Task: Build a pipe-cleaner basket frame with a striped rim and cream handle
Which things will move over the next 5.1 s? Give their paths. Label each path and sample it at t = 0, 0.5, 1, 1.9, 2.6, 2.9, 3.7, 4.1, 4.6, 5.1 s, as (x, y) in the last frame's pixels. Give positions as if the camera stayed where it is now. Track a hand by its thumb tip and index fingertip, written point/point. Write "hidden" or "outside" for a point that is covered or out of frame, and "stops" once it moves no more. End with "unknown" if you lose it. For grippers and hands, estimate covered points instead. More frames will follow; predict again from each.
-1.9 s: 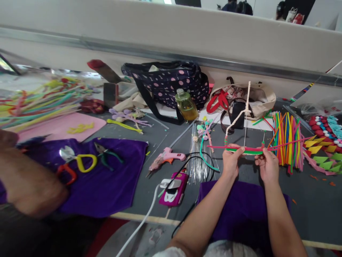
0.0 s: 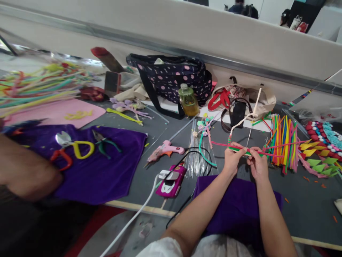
pipe-cleaner basket frame with cream handle: (249, 131) (248, 131) (255, 131) stops
long red pipe cleaner: (258, 148) (258, 148) (263, 148) (266, 149) (267, 149) (267, 150) (268, 151) (269, 152) stops
left hand: (247, 149)/(242, 149) (247, 148)/(243, 148) (244, 145)/(244, 147) (239, 143)/(239, 145) (239, 144)/(239, 147) (239, 144)/(238, 146) (239, 144)/(238, 146) (241, 146)/(239, 145) (239, 144)/(238, 146) (242, 145)/(240, 145)

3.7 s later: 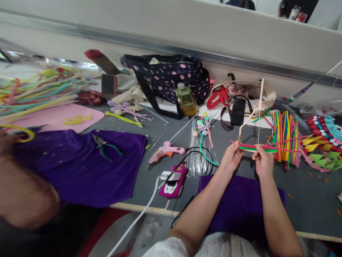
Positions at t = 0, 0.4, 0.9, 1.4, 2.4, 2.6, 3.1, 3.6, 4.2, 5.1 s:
pipe-cleaner basket frame with cream handle: (258, 130) (257, 128) (258, 128) (258, 129) (258, 130) (258, 130) (258, 130) (259, 130) (257, 130) (247, 134)
long red pipe cleaner: (269, 147) (271, 149) (271, 150) (271, 151) (272, 149) (272, 149) (273, 149) (274, 150) (271, 150) (263, 159)
right hand: (258, 146)/(257, 147) (257, 146)/(257, 147) (258, 147)/(258, 148) (258, 147)/(257, 149) (258, 147)/(257, 148) (258, 147)/(258, 147) (260, 147)/(260, 147) (259, 147)/(258, 147) (256, 147)/(256, 148) (249, 153)/(246, 153)

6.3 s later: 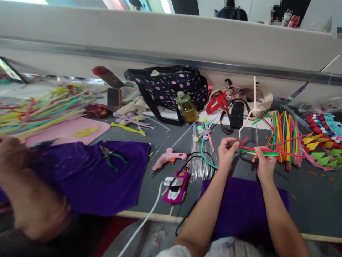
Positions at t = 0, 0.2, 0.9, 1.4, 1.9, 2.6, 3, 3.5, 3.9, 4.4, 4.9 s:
pipe-cleaner basket frame with cream handle: (256, 131) (252, 132) (251, 132) (253, 131) (254, 131) (243, 136) stops
long red pipe cleaner: (271, 151) (268, 154) (268, 154) (269, 151) (270, 152) (259, 165) (260, 164) (263, 159) (263, 159) (261, 162) (264, 158)
right hand: (257, 148)/(256, 150) (254, 150)/(253, 152) (254, 150)/(253, 152) (255, 148)/(255, 149) (255, 149)/(255, 151) (248, 156)/(245, 156) (247, 156)/(245, 156) (249, 154)/(247, 154) stops

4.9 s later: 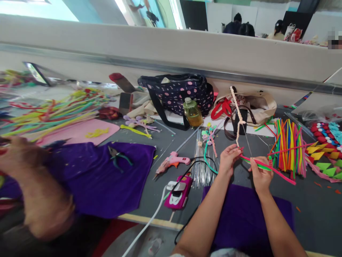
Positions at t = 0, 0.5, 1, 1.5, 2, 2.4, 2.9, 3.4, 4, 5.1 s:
pipe-cleaner basket frame with cream handle: (249, 144) (255, 140) (258, 141) (257, 143) (256, 141) (257, 138) (241, 142) (237, 145) (251, 143) (258, 139)
long red pipe cleaner: (268, 166) (274, 157) (274, 156) (274, 156) (274, 156) (275, 157) (257, 173) (253, 175) (271, 166) (275, 160)
right hand: (253, 161)/(251, 162) (259, 156)/(259, 158) (260, 155)/(258, 157) (261, 154)/(258, 158) (259, 155)/(258, 159) (261, 155)/(259, 157) (248, 165)/(246, 161) (248, 167)/(245, 161) (254, 161)/(253, 161) (260, 157)/(259, 158)

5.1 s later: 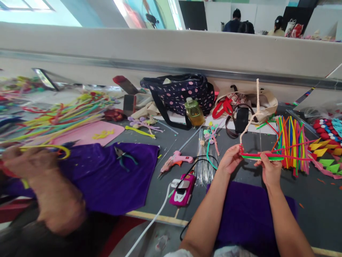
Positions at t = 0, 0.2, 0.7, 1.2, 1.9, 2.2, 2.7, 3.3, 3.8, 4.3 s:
pipe-cleaner basket frame with cream handle: (259, 136) (259, 136) (260, 136) (257, 135) (250, 134) (248, 135) (246, 134) (249, 134) stops
long red pipe cleaner: (277, 156) (277, 156) (278, 154) (276, 151) (271, 150) stops
left hand: (241, 148)/(241, 149) (241, 148)/(241, 148) (240, 146)/(244, 146) (252, 151)/(253, 151) (251, 151)/(250, 149) (250, 150)/(248, 149) (249, 150)/(247, 148) (246, 152)/(249, 146) (249, 152)/(250, 145) (250, 152)/(250, 145)
right hand: (262, 154)/(261, 155) (262, 155)/(260, 155) (263, 153)/(260, 154) (266, 151)/(262, 149) (269, 149)/(269, 147) (268, 149)/(268, 149) stops

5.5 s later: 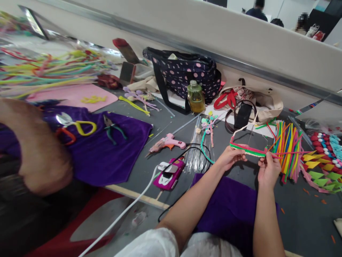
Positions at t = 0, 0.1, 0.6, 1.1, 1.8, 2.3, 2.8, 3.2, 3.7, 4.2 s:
pipe-cleaner basket frame with cream handle: (250, 138) (250, 138) (240, 132) (242, 133) (246, 131) (246, 132) (248, 130) (241, 131) (239, 129) (246, 132)
long red pipe cleaner: (268, 153) (268, 153) (258, 152) (259, 153) (262, 154) (262, 154) (261, 154) (256, 154) (255, 153) (257, 155)
left hand: (246, 152)/(248, 147) (245, 152)/(248, 147) (251, 155)/(254, 151) (246, 148)/(250, 149) (242, 146)/(243, 146) (243, 147)/(243, 146) (246, 150)/(247, 150) (252, 156)/(252, 155) (250, 154)/(249, 152) (251, 157)/(251, 157)
right hand: (268, 152)/(268, 154) (269, 153)/(268, 154) (257, 153)/(257, 153) (258, 153)/(258, 153) (260, 153)/(260, 152) (257, 153)/(257, 152) (257, 153)/(258, 152) (253, 154)/(254, 153) stops

